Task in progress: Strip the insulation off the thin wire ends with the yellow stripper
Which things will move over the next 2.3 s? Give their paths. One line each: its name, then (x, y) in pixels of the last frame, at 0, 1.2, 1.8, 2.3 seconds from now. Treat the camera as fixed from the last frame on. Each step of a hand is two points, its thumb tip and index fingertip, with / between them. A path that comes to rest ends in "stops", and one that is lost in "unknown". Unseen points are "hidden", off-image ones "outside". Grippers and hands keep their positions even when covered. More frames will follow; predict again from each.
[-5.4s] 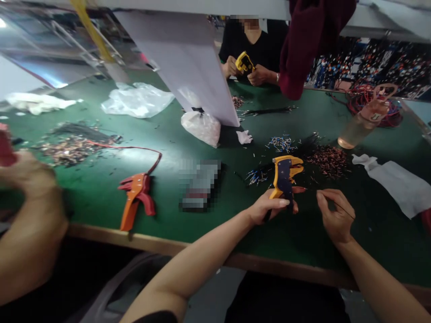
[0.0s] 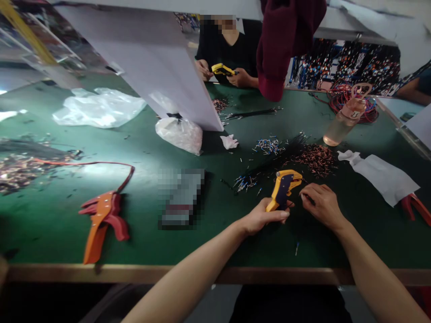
yellow and blue wire stripper: (284, 189) (262, 178) (259, 176) (279, 187)
thin black wire with blue tip: (300, 220) (307, 208) (317, 205) (342, 186)
left hand: (289, 215)/(291, 207) (269, 194)/(280, 187) (269, 195)/(279, 186) (281, 217)/(292, 199)
right hand: (305, 193)/(299, 197) (299, 206)/(286, 205) (295, 204)/(289, 204) (330, 186)/(321, 188)

